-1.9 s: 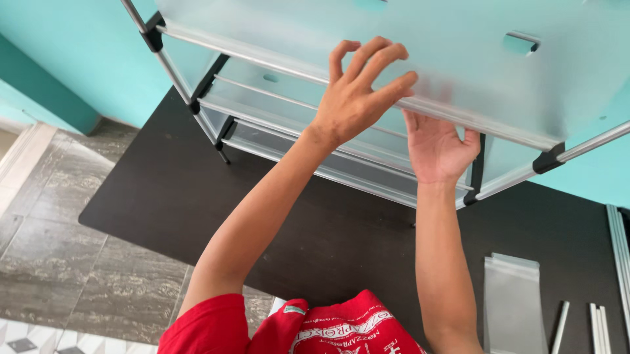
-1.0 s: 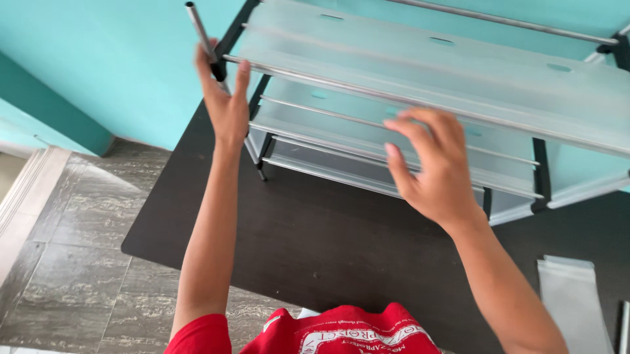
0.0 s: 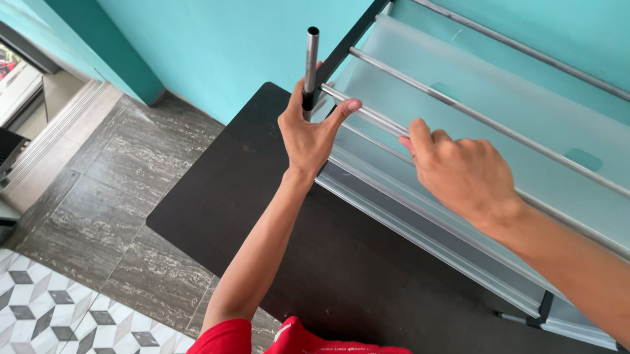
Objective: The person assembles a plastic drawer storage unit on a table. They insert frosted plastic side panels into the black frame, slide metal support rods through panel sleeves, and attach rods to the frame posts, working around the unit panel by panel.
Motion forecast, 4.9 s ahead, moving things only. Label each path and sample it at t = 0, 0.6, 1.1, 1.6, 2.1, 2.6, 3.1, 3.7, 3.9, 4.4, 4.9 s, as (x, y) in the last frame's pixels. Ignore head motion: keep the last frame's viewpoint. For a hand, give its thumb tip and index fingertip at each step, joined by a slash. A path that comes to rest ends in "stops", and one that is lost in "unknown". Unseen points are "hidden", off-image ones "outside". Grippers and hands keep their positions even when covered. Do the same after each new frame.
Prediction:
long frosted shelf panel: (492, 133) (512, 145) (558, 162) (543, 141) (504, 150) (513, 161) (546, 166) (559, 151) (545, 154) (602, 174) (602, 174)
left hand: (361, 104)/(322, 68) (357, 104)/(322, 69) (470, 118)/(485, 97) (491, 60)/(493, 54) (491, 83)/(450, 96) (505, 97)/(467, 109) (450, 88)/(455, 79) (348, 111)/(348, 90) (343, 109)/(334, 86) (431, 288)/(435, 282) outside
right hand: (408, 143)/(433, 146) (403, 149)/(431, 143) outside outside outside outside outside (495, 175)/(493, 136) (481, 175)/(485, 138) (487, 326)/(497, 308) outside

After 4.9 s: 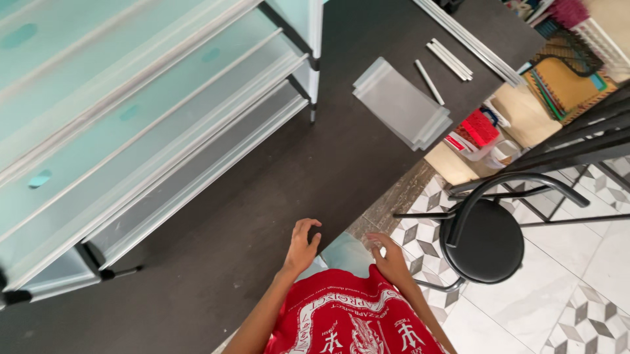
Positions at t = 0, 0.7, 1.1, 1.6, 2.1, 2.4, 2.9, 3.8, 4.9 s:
black plastic crossbar bracket: hidden hidden hidden outside outside outside outside (400, 16) (387, 108)
black plastic crossbar bracket: hidden hidden hidden outside outside outside outside (416, 48) (409, 110)
left hand: (318, 235)/(318, 224) (364, 213)/(367, 207) (383, 179)/(385, 175) (439, 110)/(441, 100) (438, 93)/(438, 84) (435, 90)/(432, 87) (431, 92)/(430, 88) (429, 72)/(424, 73) (409, 98)/(400, 92)
right hand: (372, 245)/(367, 234) (418, 225)/(413, 215) (445, 184)/(438, 178) (491, 71)/(486, 66) (462, 10)/outside outside outside (449, 31)/(453, 21) (449, 102)/(448, 95)

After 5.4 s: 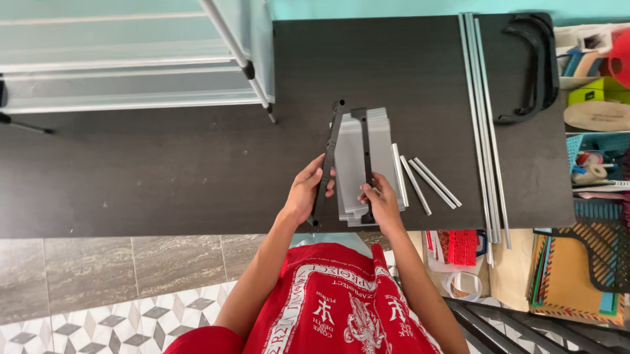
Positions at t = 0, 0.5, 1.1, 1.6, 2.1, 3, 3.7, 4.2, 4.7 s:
black plastic crossbar bracket: (328, 160) (328, 172) (312, 141) outside outside outside (303, 124) stops
black plastic crossbar bracket: (366, 157) (351, 159) (351, 159) (351, 159) (351, 159) (351, 159) (351, 159) (351, 159) (354, 134)
left hand: (321, 168)/(327, 153) (319, 186)/(324, 168) (278, 182)/(278, 161) (147, 175)/(110, 134) outside (86, 4)/outside (118, 3)/outside (161, 49)/(96, 3) (307, 179)/(312, 163)
right hand: (364, 185)/(366, 173) (371, 175)/(385, 162) (291, 140)/(286, 124) outside outside outside (205, 4)/(206, 11) (227, 58)/(233, 33) (325, 169)/(331, 154)

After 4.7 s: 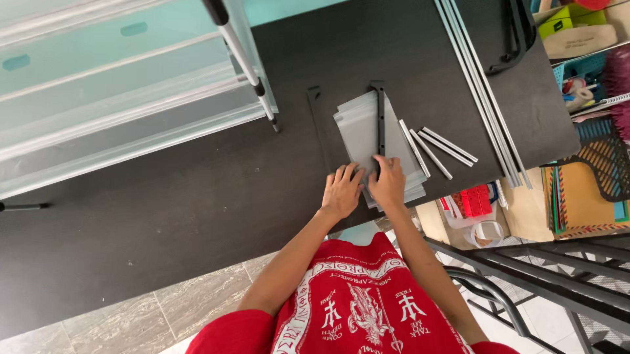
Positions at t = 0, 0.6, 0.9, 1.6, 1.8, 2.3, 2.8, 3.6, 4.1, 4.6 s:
black plastic crossbar bracket: (381, 130) (416, 114) (417, 109) (415, 122) stops
frosted plastic side panel: (374, 146) (377, 139) (379, 138) (400, 127) (398, 119) (393, 66) outside (319, 60) (272, 192) (78, 259)
stack of frosted panels: (377, 149) (376, 143) (379, 141) (386, 161) stops
left hand: (362, 188)/(363, 170) (350, 167)/(336, 140) (365, 167)/(344, 152) (374, 147)/(364, 140) (367, 139)/(366, 139) (392, 161)/(353, 128) (346, 118)/(327, 110) (252, 187)/(229, 181) (197, 317)/(149, 326) outside
right hand: (373, 173)/(376, 156) (415, 158)/(419, 141) (420, 157)/(425, 134) (430, 125)/(442, 91) (429, 98)/(427, 91) (421, 5)/outside outside (384, 22)/(374, 23) (320, 125)/(318, 130) (197, 65)/(168, 26)

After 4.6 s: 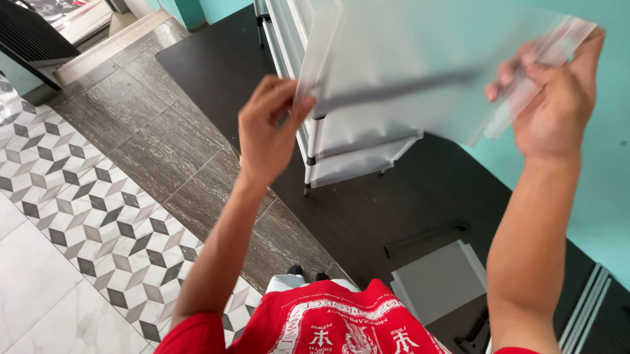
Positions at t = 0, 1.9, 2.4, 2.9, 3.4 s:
frosted plastic side panel: (423, 64) (443, 23) (430, 17) (426, 7) (430, 13)
left hand: (311, 100)/(310, 86) (350, 25)/(343, 18) (352, 27)/(342, 18) (341, 17)/(332, 17) (340, 24)/(330, 14)

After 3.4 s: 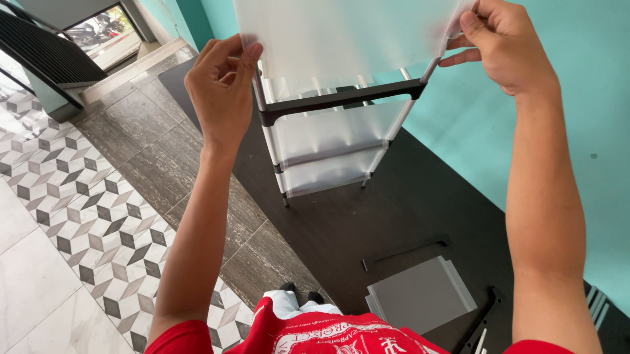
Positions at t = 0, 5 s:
frosted plastic side panel: (349, 39) (339, 53)
left hand: (257, 47)/(253, 38) (252, 78)/(250, 59)
right hand: (461, 12)/(449, 26) (230, 36)/outside

